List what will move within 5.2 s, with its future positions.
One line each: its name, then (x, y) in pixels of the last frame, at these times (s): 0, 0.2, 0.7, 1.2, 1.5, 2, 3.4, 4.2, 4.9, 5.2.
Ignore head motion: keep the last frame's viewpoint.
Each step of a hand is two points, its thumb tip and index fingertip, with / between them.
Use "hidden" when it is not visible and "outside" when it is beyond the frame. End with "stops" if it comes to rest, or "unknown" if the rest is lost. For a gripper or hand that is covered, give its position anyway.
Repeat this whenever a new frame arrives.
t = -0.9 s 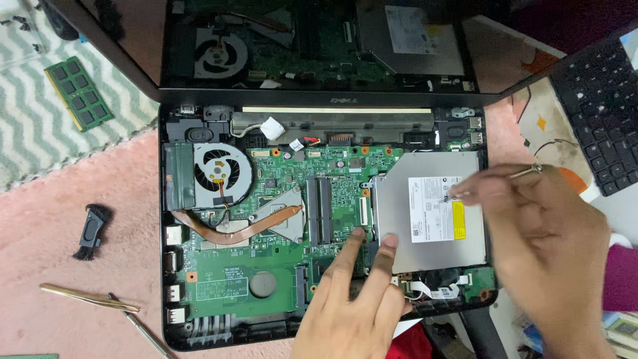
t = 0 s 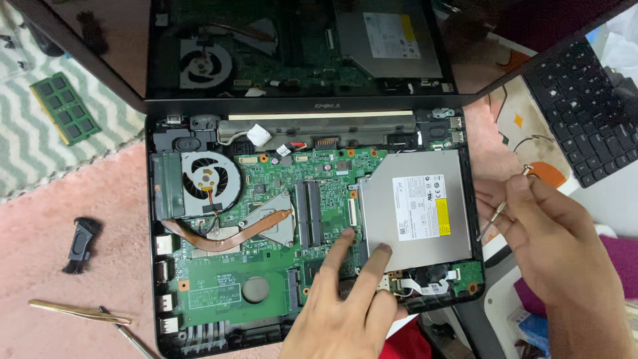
small silver precision screwdriver: (502, 205) (506, 201) (506, 206) (509, 224) (369, 244) outside outside stops
small silver precision screwdriver: (133, 337) (133, 337) (133, 337) (133, 337) (133, 337) hidden hidden (440, 214) (381, 175) (375, 180)
left hand: (412, 308)/(376, 319) (415, 308)/(376, 320) (414, 313)/(371, 315) (394, 313)/(392, 301) outside/(311, 355) outside outside/(367, 346) (377, 242)/(377, 212) (322, 214)/(361, 152) (318, 216)/(357, 152)
right hand: (516, 182)/(485, 183) (521, 181)/(486, 184) (523, 189)/(516, 225) (522, 220)/(498, 245) (370, 265)/(383, 273) outside outside (417, 231)/(415, 217) (389, 188)/(379, 179) (387, 195)/(375, 183)

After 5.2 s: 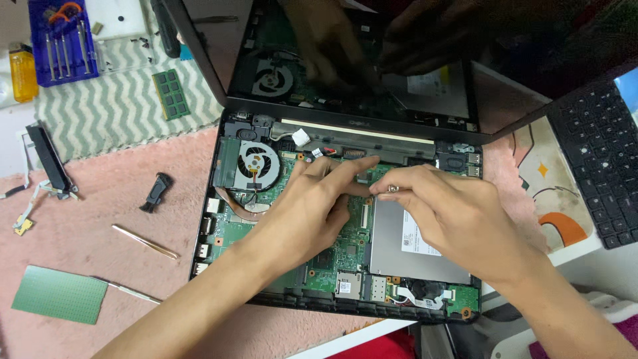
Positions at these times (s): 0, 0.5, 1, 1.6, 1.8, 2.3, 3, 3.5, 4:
small silver precision screwdriver: (388, 189) (393, 178) (400, 179) hidden hidden hidden hidden hidden hidden
left hand: (334, 210)/(376, 163) (344, 209)/(373, 160) (347, 210)/(368, 155) (401, 318)/(397, 277) outside/(475, 284) (445, 346)/(484, 276) (497, 322)/(508, 261) (499, 321)/(512, 272) (499, 305)/(479, 273)
right hand: (393, 201)/(384, 188) (393, 189)/(386, 181) (397, 190)/(388, 184) (376, 190)/(409, 191) (366, 192)/(411, 190) (361, 196)/(415, 197) (386, 202)/(417, 194) (391, 199)/(417, 201) (435, 202)/(409, 201)

